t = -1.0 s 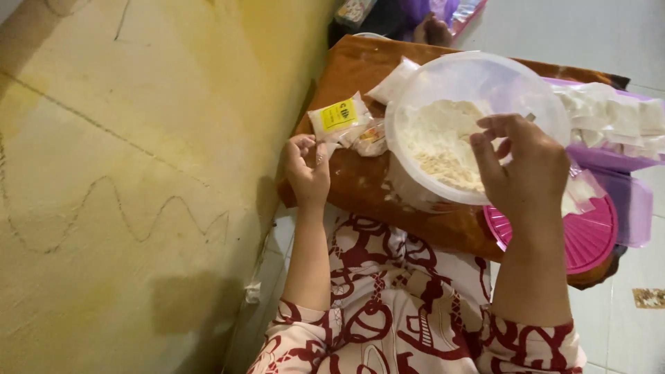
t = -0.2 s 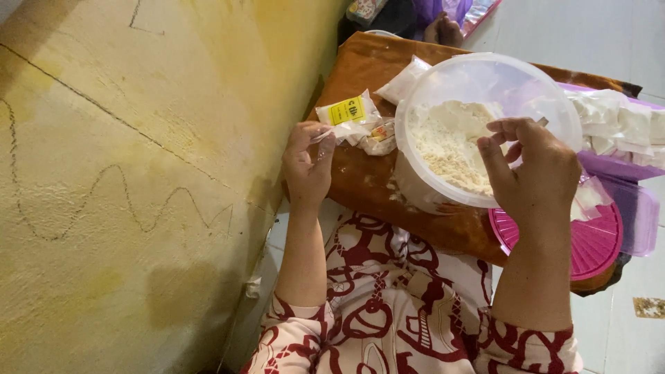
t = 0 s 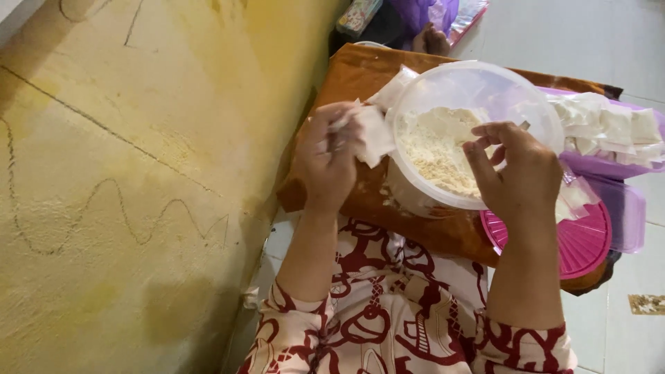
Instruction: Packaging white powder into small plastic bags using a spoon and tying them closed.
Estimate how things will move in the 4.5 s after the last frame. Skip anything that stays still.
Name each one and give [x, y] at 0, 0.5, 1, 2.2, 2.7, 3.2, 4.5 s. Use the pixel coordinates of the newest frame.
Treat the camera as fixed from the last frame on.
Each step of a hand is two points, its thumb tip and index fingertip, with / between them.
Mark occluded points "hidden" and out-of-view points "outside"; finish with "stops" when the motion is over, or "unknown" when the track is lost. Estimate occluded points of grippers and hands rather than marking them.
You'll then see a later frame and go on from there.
small clear plastic zip bag: [370, 135] [486, 143] [479, 146] [481, 146] [463, 153] [479, 143] [492, 132]
left hand: [360, 124]/[359, 111] [475, 135]/[469, 126] [476, 138]/[465, 138] [477, 136]/[474, 123] [477, 138]/[466, 127] [474, 133]/[470, 118] [474, 121]/[468, 92]
right hand: [471, 147]/[479, 134] [530, 131]/[534, 105] [501, 139]/[505, 132] [495, 146]/[492, 134] [477, 155]/[477, 158] [511, 141]/[507, 143] [528, 134]/[525, 137]

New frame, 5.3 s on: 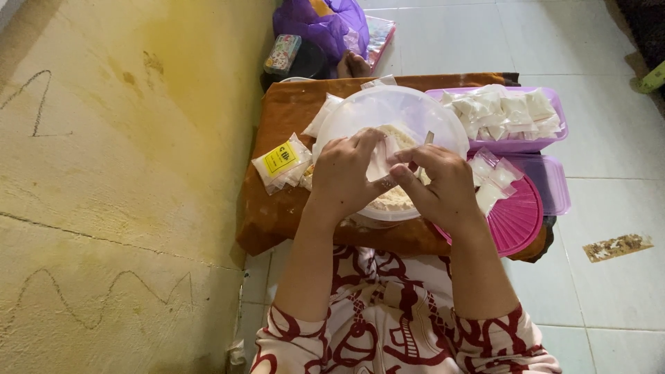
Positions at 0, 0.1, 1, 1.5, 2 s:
right hand: [397, 163]/[393, 165] [393, 166]/[390, 163] [388, 175]/[385, 165] [390, 178]/[389, 165] [395, 180]/[393, 167]

